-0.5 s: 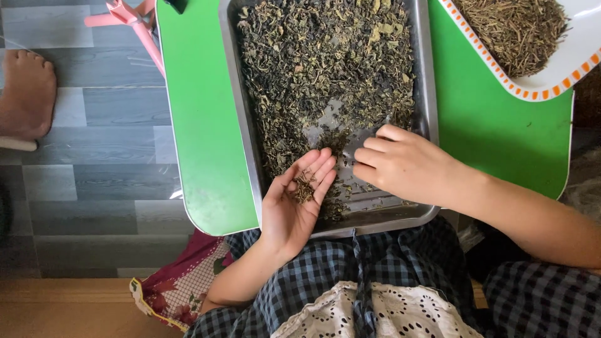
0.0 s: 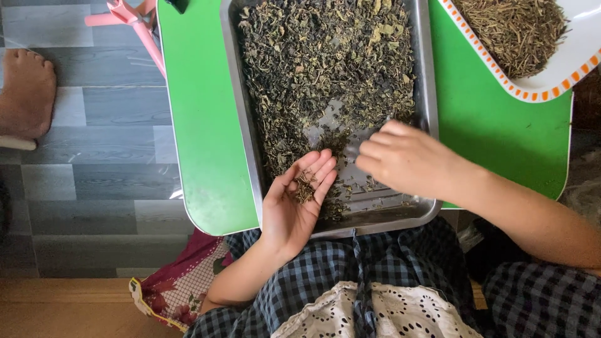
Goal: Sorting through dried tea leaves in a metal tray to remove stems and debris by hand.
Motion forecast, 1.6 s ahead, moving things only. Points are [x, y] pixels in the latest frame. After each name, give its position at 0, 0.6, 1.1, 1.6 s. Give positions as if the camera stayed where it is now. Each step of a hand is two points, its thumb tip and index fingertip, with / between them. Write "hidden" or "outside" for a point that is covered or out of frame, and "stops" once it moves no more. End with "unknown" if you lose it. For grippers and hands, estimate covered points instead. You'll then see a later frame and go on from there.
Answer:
right hand: [366, 165]/[363, 165] [380, 152]/[373, 151] [386, 139]/[384, 140] [388, 142]/[385, 146]

